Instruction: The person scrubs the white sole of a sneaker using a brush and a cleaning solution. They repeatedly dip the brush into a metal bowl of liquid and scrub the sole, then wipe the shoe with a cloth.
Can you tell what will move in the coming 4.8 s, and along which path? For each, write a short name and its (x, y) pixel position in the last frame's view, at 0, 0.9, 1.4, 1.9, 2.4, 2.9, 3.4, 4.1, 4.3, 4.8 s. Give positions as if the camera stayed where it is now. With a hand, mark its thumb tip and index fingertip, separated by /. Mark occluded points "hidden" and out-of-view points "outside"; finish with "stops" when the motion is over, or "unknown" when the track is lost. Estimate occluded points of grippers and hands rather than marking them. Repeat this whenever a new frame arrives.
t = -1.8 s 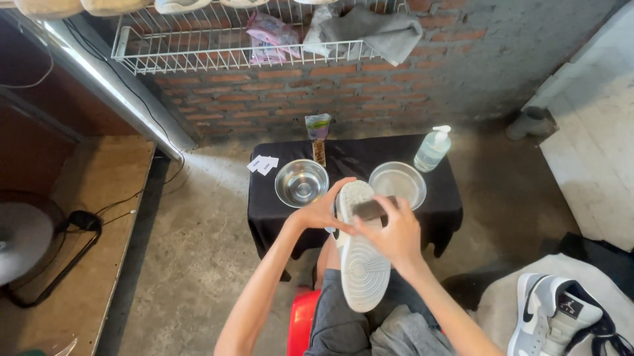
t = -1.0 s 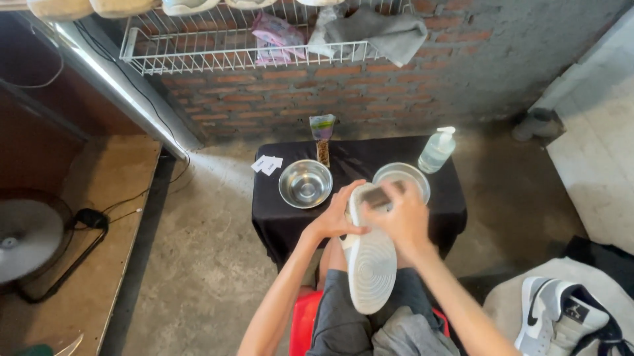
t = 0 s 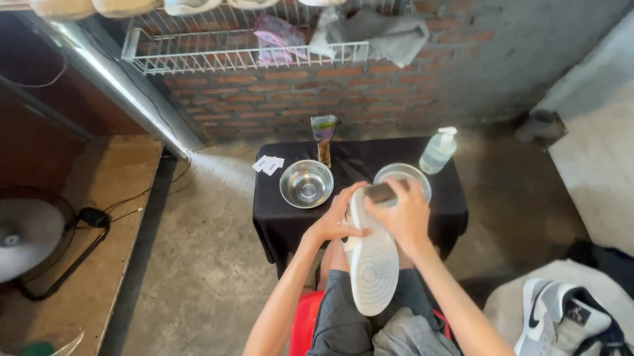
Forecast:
dark rectangular scrub brush: (384, 192) (360, 207) (363, 205) (365, 189) (367, 180) (371, 177) (369, 195) (378, 176) (374, 186) (363, 214)
right hand: (363, 200)/(385, 181) (347, 231)/(350, 197) (354, 232)/(354, 192) (354, 206)/(358, 177) (355, 194)/(362, 166) (358, 191)/(365, 165) (359, 211)/(364, 177) (368, 192)/(377, 166) (363, 203)/(368, 172) (354, 241)/(350, 205)

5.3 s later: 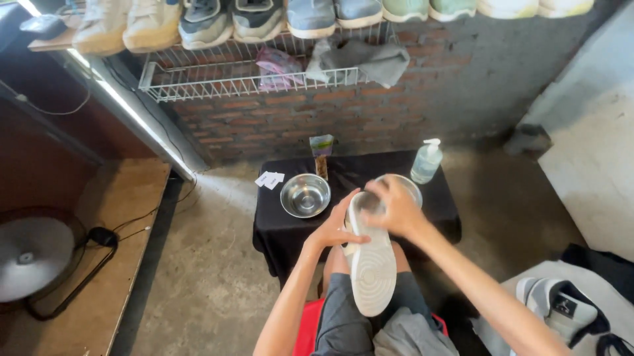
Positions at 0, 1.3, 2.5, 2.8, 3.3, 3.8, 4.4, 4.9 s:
dark rectangular scrub brush: (369, 203) (378, 208) (369, 212) (364, 210) (366, 198) (370, 184) (373, 188) (382, 190)
right hand: (362, 217)/(367, 188) (364, 220)/(377, 196) (354, 230)/(364, 200) (352, 227)/(358, 196) (355, 216)/(358, 186) (360, 195)/(370, 175) (363, 197)/(373, 180) (368, 200)/(379, 179)

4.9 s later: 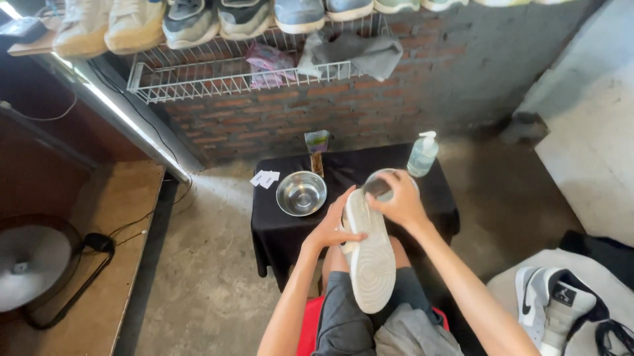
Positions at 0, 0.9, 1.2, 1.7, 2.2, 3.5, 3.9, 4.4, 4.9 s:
dark rectangular scrub brush: (378, 186) (382, 223) (379, 199) (378, 204) (373, 230) (386, 227) (386, 227) (389, 193) (388, 207)
right hand: (364, 197)/(374, 175) (380, 250)/(374, 210) (370, 224)/(368, 184) (358, 219)/(379, 187) (370, 258)/(358, 215) (393, 252)/(372, 211) (388, 253)/(371, 210) (381, 218)/(380, 172) (382, 232)/(378, 186)

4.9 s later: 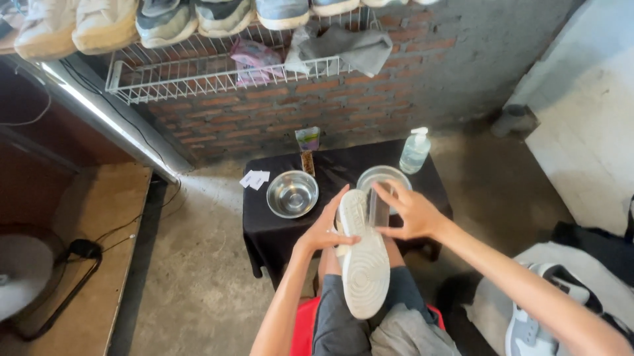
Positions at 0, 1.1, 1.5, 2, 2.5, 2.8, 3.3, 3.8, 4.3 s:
dark rectangular scrub brush: (380, 207) (365, 190) (357, 204) (364, 179) (351, 212) (356, 219) (359, 213) (372, 206) (375, 194)
left hand: (360, 245)/(349, 184) (359, 247)/(349, 187) (360, 244)/(347, 185) (359, 247)/(348, 188) (354, 245)/(345, 193) (359, 248)/(349, 185) (356, 245)/(347, 185) (360, 244)/(350, 185) (362, 205)/(359, 186)
right hand: (375, 232)/(370, 185) (356, 215)/(360, 168) (348, 225)/(350, 174) (352, 196)/(363, 157) (340, 240)/(338, 190) (350, 250)/(344, 196) (348, 238)/(356, 192) (357, 227)/(370, 184) (365, 215)/(371, 172)

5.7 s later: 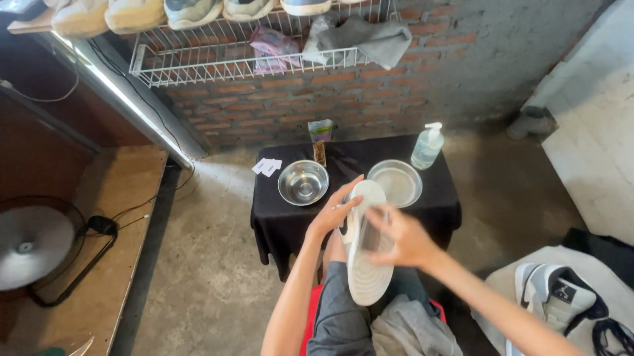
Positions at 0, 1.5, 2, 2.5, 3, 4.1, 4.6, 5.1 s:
dark rectangular scrub brush: (373, 232) (372, 219) (382, 204) (384, 199) (391, 194) (390, 193) (376, 209) (385, 175)
right hand: (364, 260)/(362, 213) (360, 240)/(368, 197) (363, 219)/(384, 185) (365, 215)/(389, 183) (376, 206)/(402, 176) (372, 205)/(398, 172) (365, 233)/(370, 187) (376, 198)/(380, 154)

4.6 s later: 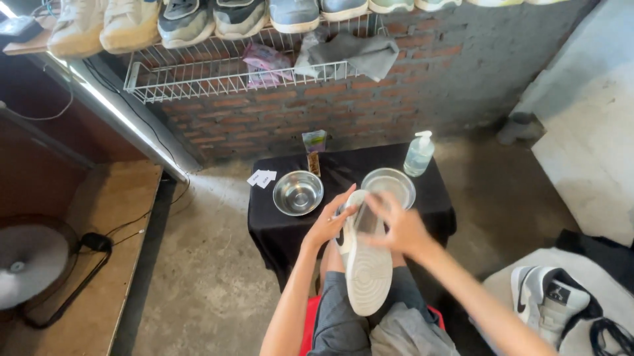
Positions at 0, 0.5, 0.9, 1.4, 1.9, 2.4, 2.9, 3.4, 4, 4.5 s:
dark rectangular scrub brush: (369, 218) (377, 184) (377, 189) (367, 221) (369, 207) (375, 188) (368, 224) (371, 215) (368, 206) (368, 227)
right hand: (360, 243)/(363, 197) (369, 207)/(371, 164) (371, 214)/(370, 171) (365, 247)/(354, 203) (368, 231)/(356, 186) (368, 211)/(370, 165) (364, 252)/(356, 205) (369, 243)/(359, 198) (364, 231)/(357, 183) (368, 254)/(356, 207)

